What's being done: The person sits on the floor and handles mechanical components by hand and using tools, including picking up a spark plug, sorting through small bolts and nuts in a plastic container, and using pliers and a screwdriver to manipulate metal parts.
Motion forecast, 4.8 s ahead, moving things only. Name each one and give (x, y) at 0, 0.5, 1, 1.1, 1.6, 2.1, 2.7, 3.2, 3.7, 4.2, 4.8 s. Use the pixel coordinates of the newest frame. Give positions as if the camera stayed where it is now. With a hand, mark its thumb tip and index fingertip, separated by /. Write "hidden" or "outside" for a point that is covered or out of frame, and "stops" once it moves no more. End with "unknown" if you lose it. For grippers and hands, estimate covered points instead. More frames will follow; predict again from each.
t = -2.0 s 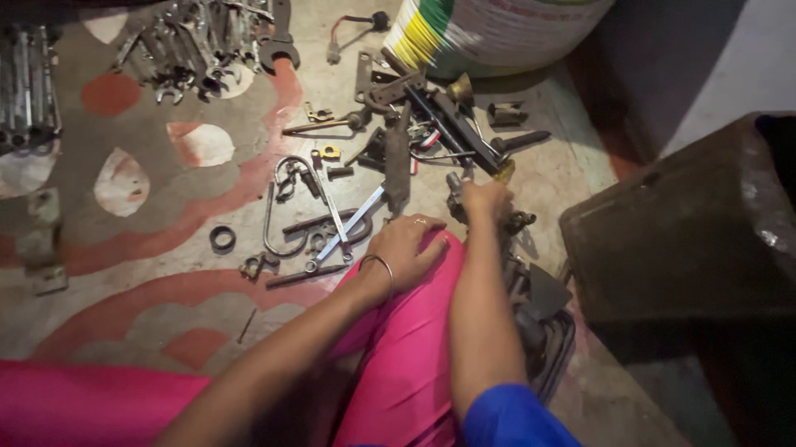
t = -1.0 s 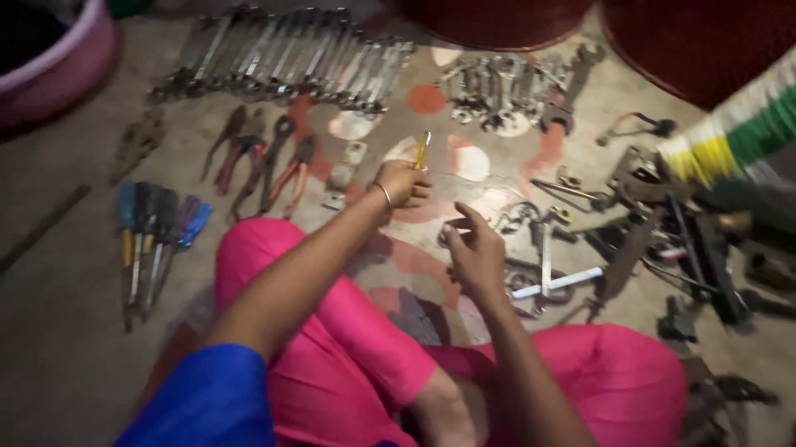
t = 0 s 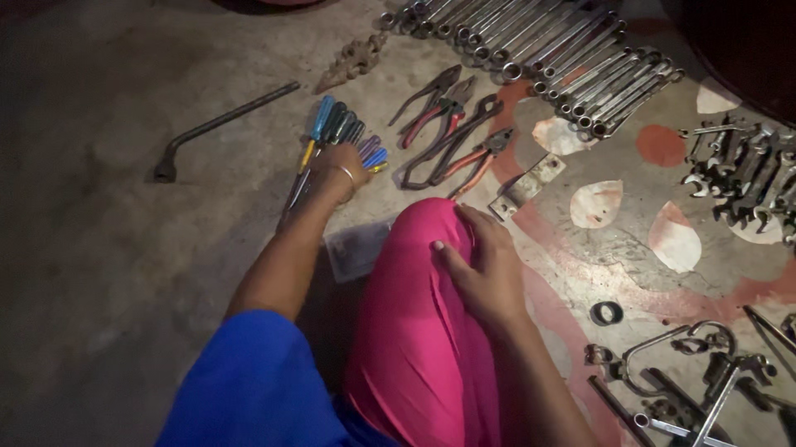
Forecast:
thin dark nail: (546, 376) (546, 376) (546, 376) (546, 376) (546, 376) (581, 368) (632, 356) (644, 309) (565, 251) (547, 253) (581, 275)
clear plastic box of nuts and bolts: (357, 250) (357, 250) hidden hidden hidden hidden hidden hidden hidden hidden (441, 166)
left hand: (372, 176)/(351, 167) (372, 182)/(361, 166) (563, 209)/(560, 198) (600, 252)/(598, 235) (606, 339)/(617, 332) (562, 360)/(569, 354) (642, 363)/(643, 352) (665, 286)/(668, 266) (444, 177)/(422, 144) (396, 226)/(399, 203) (420, 196)/(414, 146)
right hand: (437, 248)/(460, 207) (441, 250)/(463, 214) (545, 314)/(545, 292) (624, 338)/(627, 317) (671, 397)/(679, 387) (666, 395)/(679, 383) (653, 371)/(652, 366) (662, 337)/(651, 334) (569, 275)/(565, 268) (546, 278)/(543, 270) (586, 296)/(583, 288)

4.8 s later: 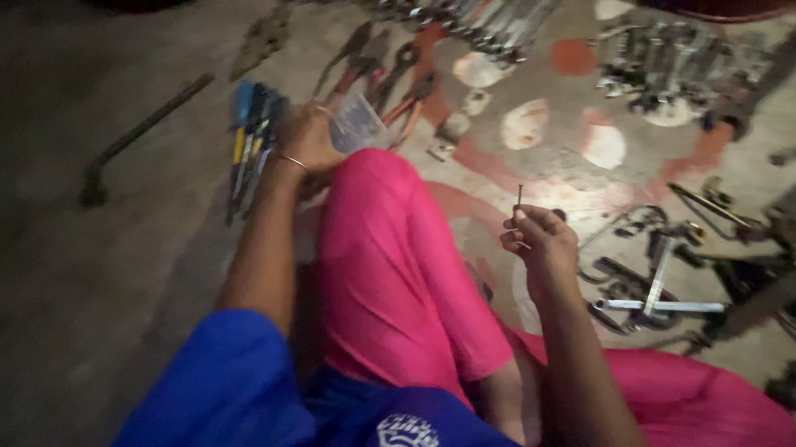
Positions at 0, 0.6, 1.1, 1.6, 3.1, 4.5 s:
clear plastic box of nuts and bolts: (357, 124) (564, 182) (534, 209) (504, 195) stops
left hand: (348, 160)/(329, 112) (531, 211)/(576, 147) (504, 226)/(553, 178) (738, 263)/outside (561, 214)/(590, 137) (487, 200)/(514, 167)
right hand: (520, 215)/(517, 209) (590, 240)/(583, 225) (568, 232)/(561, 221) (552, 230)/(542, 225) (545, 236)/(546, 228) (536, 241)/(547, 207)

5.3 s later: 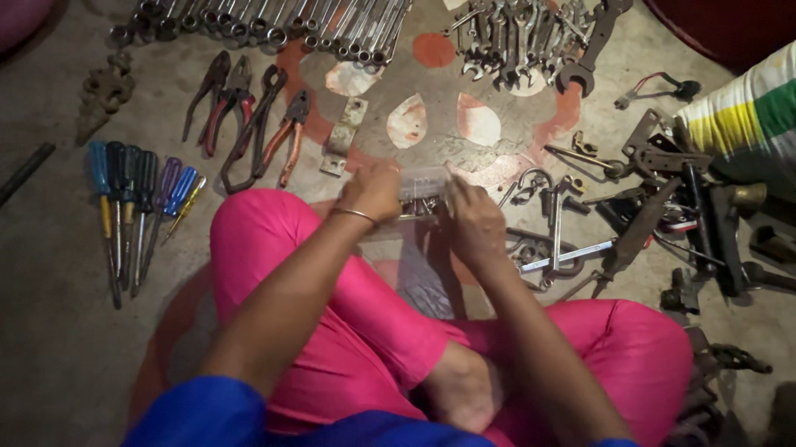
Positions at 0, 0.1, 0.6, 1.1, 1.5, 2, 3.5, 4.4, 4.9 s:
clear plastic box of nuts and bolts: (408, 196) (403, 201) (403, 196) (392, 205) (405, 200) (405, 203) (291, 112) (239, 237) (239, 237)
long silver ring spanner: (568, 256) (568, 256) (568, 256) (568, 256) (568, 256) (568, 256) (568, 256) (604, 265) (630, 272)
left hand: (392, 205)/(394, 177) (392, 182)/(393, 165) (382, 153)/(386, 137) (389, 196)/(397, 169) (382, 209)/(386, 200) (386, 210)/(385, 205) (292, 161)/(263, 120) (296, 164)/(275, 147) (547, 333)/(598, 334)
right hand: (444, 206)/(449, 180) (451, 198)/(468, 171) (401, 226)/(401, 206) (429, 207)/(428, 191) (437, 229)/(432, 200) (428, 230)/(434, 204) (404, 228)/(417, 184) (547, 255)/(569, 225) (680, 281)/(701, 264)

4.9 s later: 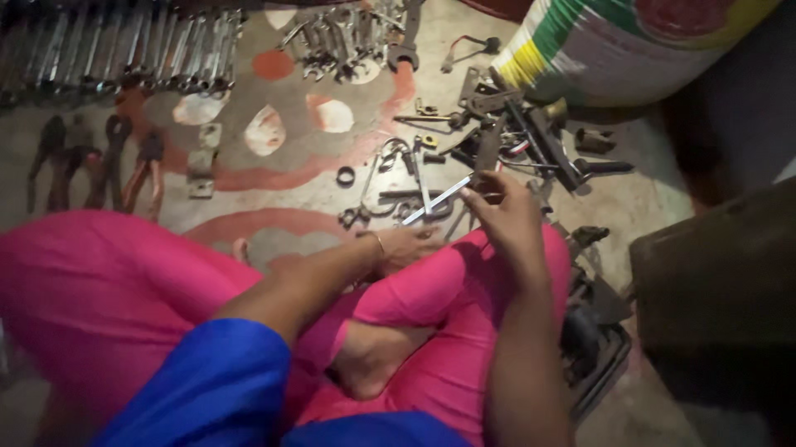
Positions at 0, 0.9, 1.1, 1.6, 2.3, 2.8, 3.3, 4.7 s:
short silver spanner: (422, 180) (422, 180) (422, 180) (411, 175) (411, 171) (371, 62) (317, 52) hidden
long silver ring spanner: (438, 200) (425, 199) (422, 203) (404, 199) (379, 193) stops
left hand: (414, 279)/(451, 265) (434, 175)/(442, 161) (410, 166)/(414, 158) (337, 150)/(342, 144) (256, 32)/(256, 24) (229, 25)/(235, 22) (218, 40)/(221, 38) (246, 57)/(244, 56)
right hand: (465, 192)/(480, 176) (457, 189)/(464, 190) (457, 194)/(469, 194) (413, 193)/(426, 199) (416, 185)/(417, 195) (364, 79)/(370, 78) (315, 57)/(313, 61) (271, 130)/(275, 121)

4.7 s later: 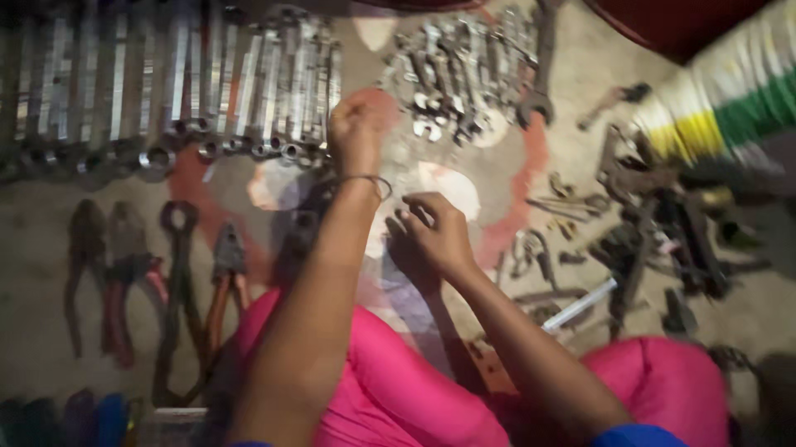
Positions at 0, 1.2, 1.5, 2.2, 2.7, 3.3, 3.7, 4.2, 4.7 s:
long silver ring spanner: (578, 305) (576, 246) (489, 165) (380, 132) (352, 109) stops
left hand: (375, 109)/(364, 100) (441, 141)/(428, 123) (368, 95)/(355, 76) (307, 75)/(299, 63) (286, 79)/(282, 72) (324, 87)/(317, 80) (426, 133)/(419, 120) (475, 249)/(482, 217) (445, 257)/(453, 224)
right hand: (410, 216)/(410, 200) (572, 259)/(583, 248) (503, 173)/(496, 166) (388, 129)/(381, 122) (370, 110)/(366, 100) (365, 120)/(372, 112) (427, 241)/(429, 223) (590, 294)/(597, 272) (600, 239)/(595, 219)

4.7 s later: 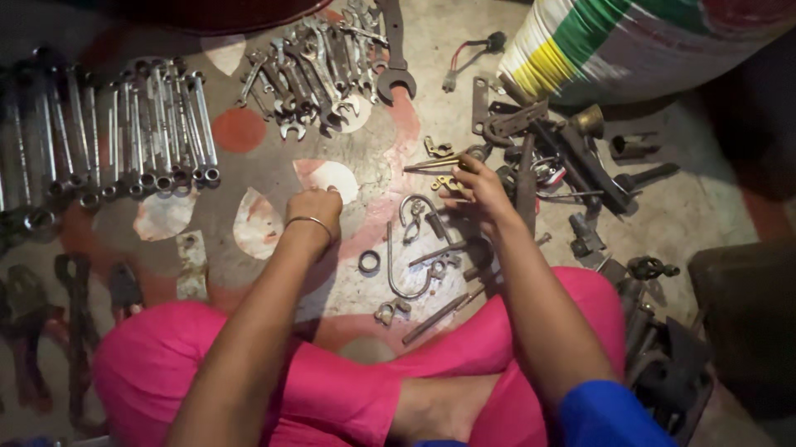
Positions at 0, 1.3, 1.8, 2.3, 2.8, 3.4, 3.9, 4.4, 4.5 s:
metal engine valve: (440, 163) (616, 215) (624, 213) (647, 218) (673, 224) (666, 233) stops
flat dark metal bar: (592, 166) (592, 166) (592, 166) (592, 166) (592, 166) (590, 177) (576, 174) (586, 125) (582, 120)
left hand: (324, 228)/(326, 199) (421, 222)/(392, 219) (453, 221)/(435, 201) (450, 235)/(433, 215) (462, 188)/(448, 188) (580, 183)/(603, 162) (587, 184)/(598, 174) (605, 116)/(602, 98) (600, 109)/(593, 98)
right hand: (455, 171)/(456, 156) (633, 213)/(660, 205) (634, 211)/(648, 214) (641, 221)/(660, 210) (640, 202)/(659, 187) (662, 182)/(668, 175) (676, 176)/(677, 171) (673, 166)/(662, 160) (660, 159)/(643, 155)

